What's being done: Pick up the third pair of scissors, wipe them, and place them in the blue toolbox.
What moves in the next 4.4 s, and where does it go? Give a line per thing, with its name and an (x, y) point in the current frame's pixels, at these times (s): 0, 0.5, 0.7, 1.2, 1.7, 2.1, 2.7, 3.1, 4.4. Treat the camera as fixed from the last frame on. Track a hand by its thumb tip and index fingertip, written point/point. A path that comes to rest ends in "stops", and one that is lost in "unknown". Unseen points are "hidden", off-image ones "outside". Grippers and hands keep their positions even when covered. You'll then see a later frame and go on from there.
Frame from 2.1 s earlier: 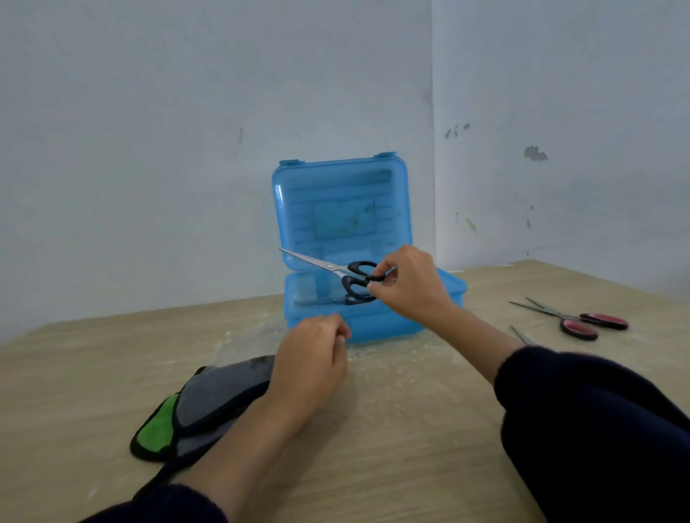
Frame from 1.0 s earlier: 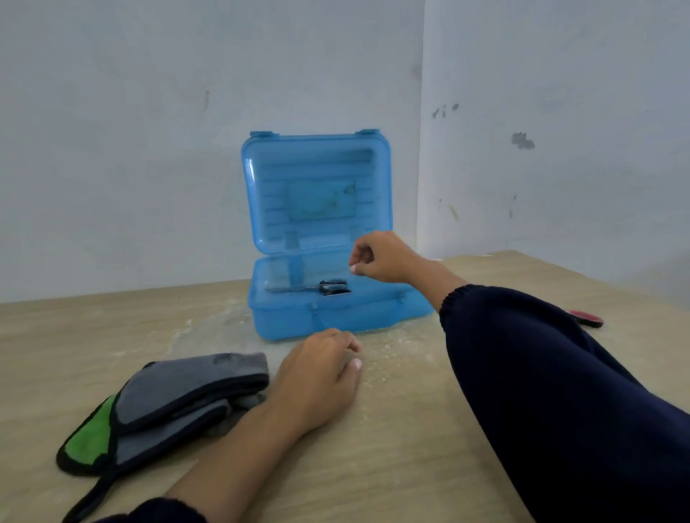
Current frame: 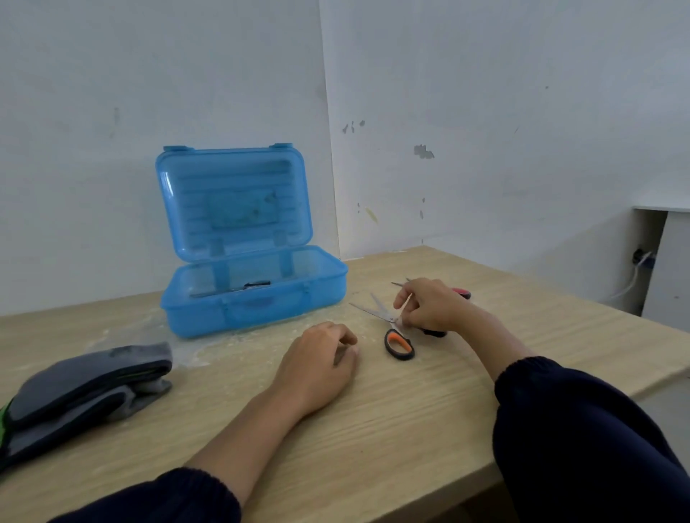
orange-and-black-handled scissors: (396, 324) (340, 287) (295, 271) (202, 259) (230, 267) (233, 285) (217, 290) (199, 298) (197, 293)
gray and green cloth with black trim: (81, 397) (81, 397) (81, 397) (81, 397) (81, 397) (73, 373) (100, 380) stops
left hand: (358, 340)/(360, 336) (312, 317)/(314, 318) (246, 296)/(254, 291) (127, 297)/(139, 287) (135, 326)/(139, 320) (101, 317)/(103, 315) (134, 316)/(149, 305) (148, 315)/(147, 313) (156, 307)/(155, 311)
right hand: (403, 322)/(397, 310) (334, 290)/(335, 276) (293, 274)/(297, 262) (184, 253)/(199, 253) (196, 268)/(205, 269) (199, 286)/(208, 283) (186, 292)/(189, 292) (170, 299)/(169, 307) (170, 291)/(173, 301)

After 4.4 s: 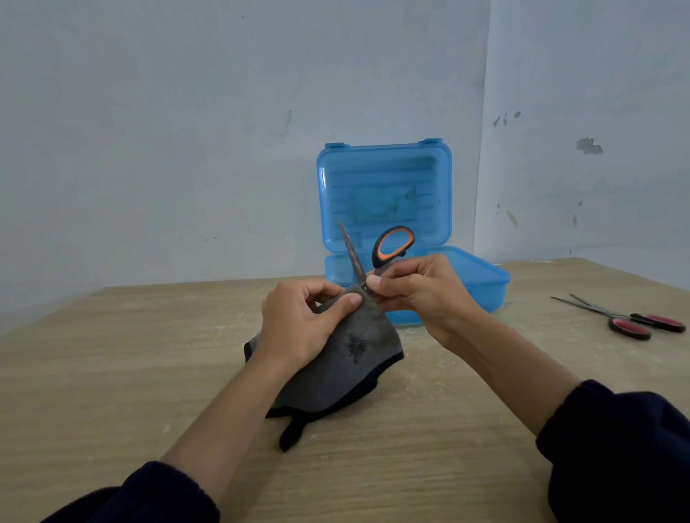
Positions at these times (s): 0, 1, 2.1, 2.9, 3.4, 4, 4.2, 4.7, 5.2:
orange-and-black-handled scissors: (364, 284) (393, 302) (389, 300) (381, 302) (417, 302) (385, 298) (383, 289) (364, 295) (355, 297)
gray and green cloth with black trim: (334, 358) (338, 360) (336, 364) (345, 365) (333, 367) (312, 361) (311, 359) (317, 353) (316, 361)
left hand: (360, 295)/(354, 298) (353, 292)/(355, 292) (368, 304)/(359, 299) (374, 305)/(362, 308) (356, 316)/(351, 311) (320, 300)/(331, 301) (320, 296)/(331, 298) (324, 284)/(308, 274) (351, 294)/(342, 295)
right hand: (369, 281)/(373, 291) (383, 291)/(397, 301) (382, 288)/(391, 297) (378, 292)/(387, 303) (415, 291)/(421, 300) (401, 303)/(390, 282) (392, 284)/(386, 279) (363, 289)/(359, 290) (353, 289)/(351, 291)

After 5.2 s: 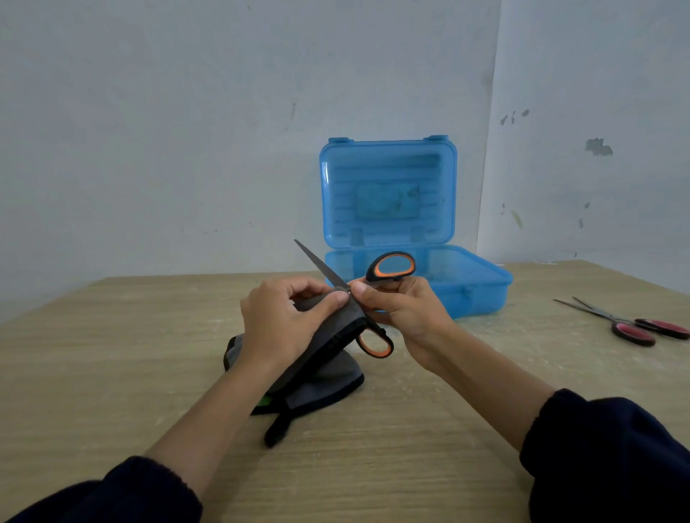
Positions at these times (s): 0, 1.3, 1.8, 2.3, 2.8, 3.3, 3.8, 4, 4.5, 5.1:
orange-and-black-handled scissors: (353, 293) (408, 298) (375, 302) (372, 300) (373, 301) (403, 297) (404, 271) (380, 263) (347, 255) (341, 243)
gray and green cloth with black trim: (310, 358) (306, 349) (314, 356) (310, 364) (308, 367) (304, 366) (291, 371) stops
left hand: (348, 290)/(340, 291) (317, 271)/(317, 273) (353, 286)/(346, 276) (359, 301)/(353, 306) (359, 305)/(356, 310) (339, 306)/(338, 313) (368, 326)/(356, 334) (371, 300)/(366, 304) (342, 290)/(346, 290) (339, 275)/(343, 279)
right hand: (351, 286)/(349, 288) (395, 283)/(410, 296) (370, 287)/(376, 296) (365, 287)/(373, 297) (367, 286)/(376, 296) (401, 281)/(411, 289) (411, 263)/(433, 250) (394, 261)/(422, 255) (378, 263)/(381, 287) (356, 284)/(369, 273)

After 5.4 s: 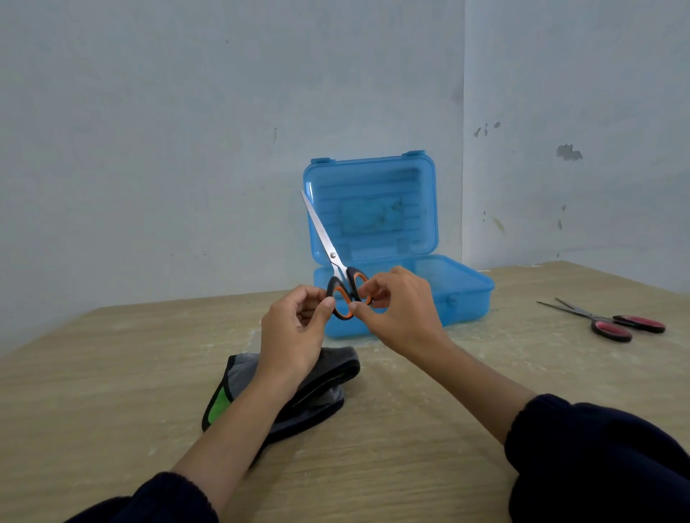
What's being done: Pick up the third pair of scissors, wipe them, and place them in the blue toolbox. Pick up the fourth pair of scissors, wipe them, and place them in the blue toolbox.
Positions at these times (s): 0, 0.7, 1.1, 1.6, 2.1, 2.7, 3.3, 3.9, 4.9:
orange-and-black-handled scissors: (335, 261) (393, 288) (391, 299) (397, 297) (397, 297) (397, 297) hidden hidden hidden
red-and-black-handled scissors: (601, 319) (601, 319) (601, 319) (601, 319) (618, 315) (589, 297) (447, 281) (335, 283) (366, 316)
gray and green cloth with black trim: (286, 393) (286, 393) (286, 393) (286, 393) (286, 393) (286, 393) (286, 393) (286, 393) (300, 356)
left hand: (334, 296)/(337, 297) (420, 346)/(421, 340) (419, 345)/(423, 339) (498, 347)/(501, 341) (558, 356)/(561, 353) (536, 327)/(524, 331) (375, 285)/(376, 281) (309, 295)/(310, 290) (276, 292)/(283, 297)
right hand: (348, 301)/(358, 291) (414, 289)/(417, 289) (408, 300)/(407, 297) (501, 268)/(496, 273) (608, 316)/(591, 313) (542, 307)/(538, 301) (423, 272)/(426, 276) (344, 276)/(351, 276) (369, 312)/(374, 307)

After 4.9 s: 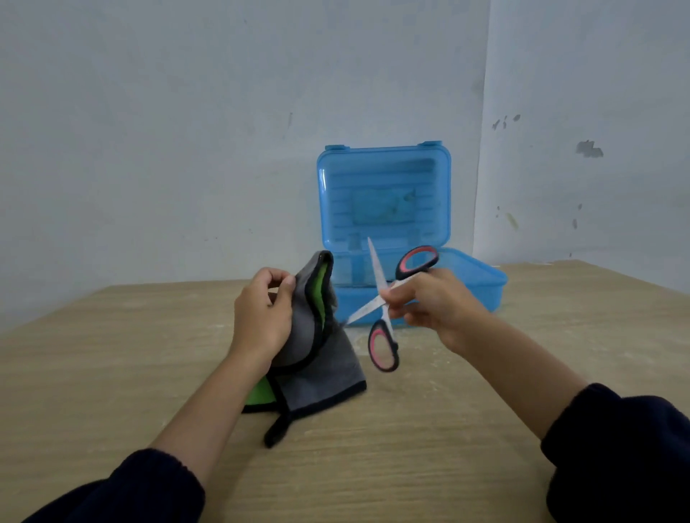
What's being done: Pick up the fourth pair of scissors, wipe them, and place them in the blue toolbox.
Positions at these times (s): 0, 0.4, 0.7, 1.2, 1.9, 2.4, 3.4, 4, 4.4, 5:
red-and-black-handled scissors: (386, 297) (386, 288) (370, 292) (355, 288) (370, 283) (370, 288) (404, 304) (386, 309) (384, 307) (392, 304)
gray and green cloth with black trim: (309, 340) (316, 344) (322, 358) (339, 354) (339, 356) (341, 360) (344, 354) (344, 380) stops
left hand: (289, 274)/(296, 280) (319, 286)/(326, 299) (333, 312)/(335, 308) (359, 297)/(357, 300) (353, 299)/(351, 307) (355, 300)/(350, 311) (348, 294)/(350, 284) (365, 319)/(362, 308) (372, 307)/(364, 307) (372, 305)/(361, 314)
right hand: (382, 299)/(387, 293) (376, 290)/(374, 287) (369, 293)/(367, 291) (359, 291)/(360, 290) (373, 280)/(374, 283) (374, 281)/(381, 290) (392, 297)/(398, 308) (374, 305)/(383, 311) (375, 294)/(386, 301) (385, 289)/(395, 298)

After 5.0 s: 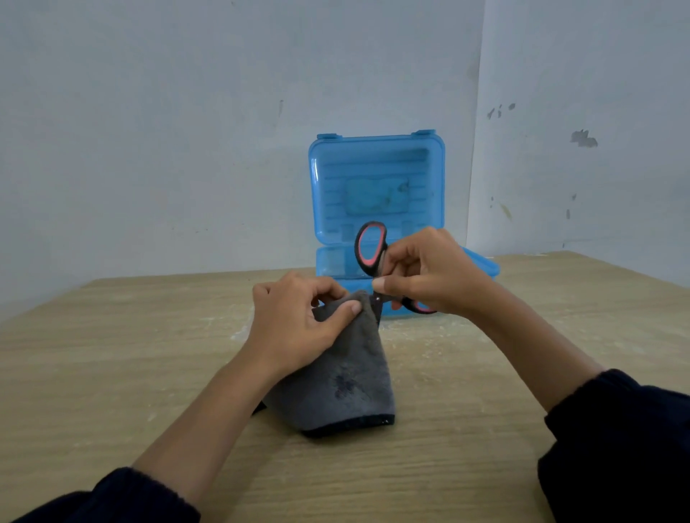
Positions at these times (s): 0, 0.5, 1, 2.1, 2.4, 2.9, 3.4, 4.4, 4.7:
red-and-black-handled scissors: (378, 293) (383, 290) (406, 305) (356, 285) (357, 286) (363, 280) (369, 278) (380, 295) (376, 299)
gray and green cloth with black trim: (334, 369) (338, 367) (327, 369) (324, 350) (325, 353) (322, 356) (325, 359) (338, 360) (330, 366)
left hand: (362, 296)/(352, 305) (363, 293)/(363, 287) (343, 303)/(343, 305) (335, 279)/(335, 270) (346, 291)/(346, 284) (343, 285)/(341, 292) (342, 291)/(337, 301) (359, 289)/(359, 287) (349, 290)/(344, 299)
right hand: (376, 280)/(386, 289) (379, 280)/(387, 288) (401, 302)/(409, 302) (357, 286)/(361, 281) (355, 284)/(357, 282) (363, 274)/(363, 277) (369, 266)/(372, 276) (365, 284)/(385, 297) (362, 285)/(379, 298)

